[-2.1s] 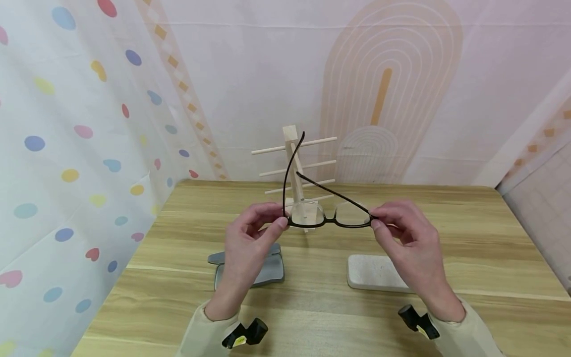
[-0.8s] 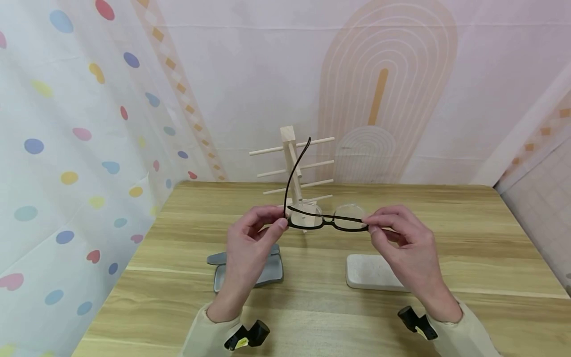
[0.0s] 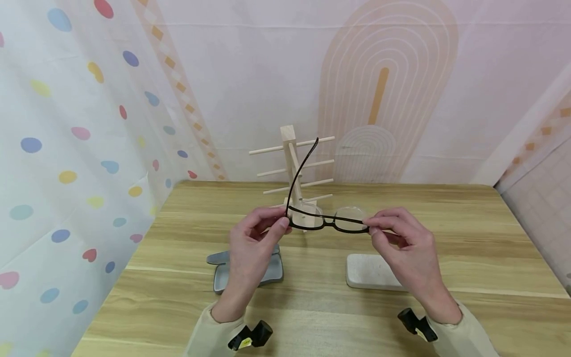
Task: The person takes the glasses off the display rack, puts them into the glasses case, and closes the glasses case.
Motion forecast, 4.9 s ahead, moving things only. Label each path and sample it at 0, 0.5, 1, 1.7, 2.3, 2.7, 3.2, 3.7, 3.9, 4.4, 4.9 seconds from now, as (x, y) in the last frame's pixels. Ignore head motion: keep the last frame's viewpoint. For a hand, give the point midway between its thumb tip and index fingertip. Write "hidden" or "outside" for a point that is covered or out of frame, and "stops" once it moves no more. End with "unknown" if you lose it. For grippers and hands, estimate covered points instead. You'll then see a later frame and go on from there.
black-framed glasses: (330, 224) (329, 225) (329, 227) (328, 230) (323, 236) (314, 243) (304, 246) (295, 249) (290, 251) (280, 259) (268, 263)
left hand: (275, 216) (277, 220) (277, 223) (278, 229) (274, 237) (266, 241) (254, 246) (244, 250) (240, 252) (230, 255) (217, 259)
right hand: (355, 227) (355, 227) (355, 228) (354, 229) (346, 233) (339, 238) (327, 242) (318, 242) (314, 242) (304, 248) (290, 252)

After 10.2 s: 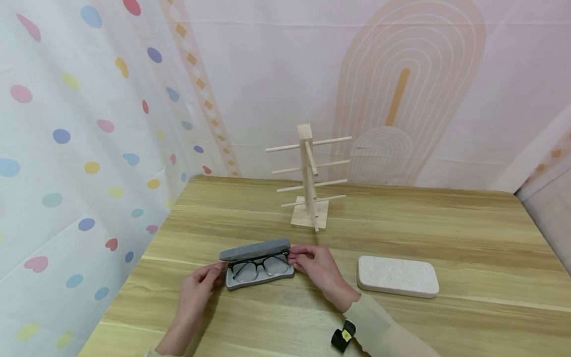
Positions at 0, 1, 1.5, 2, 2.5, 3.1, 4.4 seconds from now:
left hand: (210, 263) (208, 246) (215, 246) (217, 247) (218, 252) (220, 259) (207, 257)
right hand: (279, 254) (274, 237) (270, 236) (269, 241) (269, 246) (267, 253) (278, 243)

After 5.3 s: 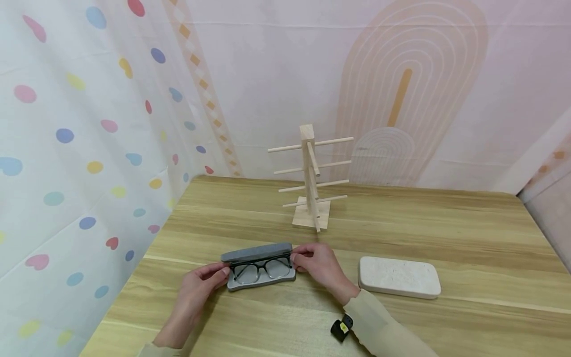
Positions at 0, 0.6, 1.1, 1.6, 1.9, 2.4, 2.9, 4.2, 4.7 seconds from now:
left hand: (216, 267) (217, 266) (216, 265) (217, 268) (217, 270) (216, 271) (202, 259) (214, 258) (215, 265)
right hand: (278, 256) (277, 256) (276, 257) (277, 259) (277, 258) (280, 256) (281, 243) (271, 250) (272, 256)

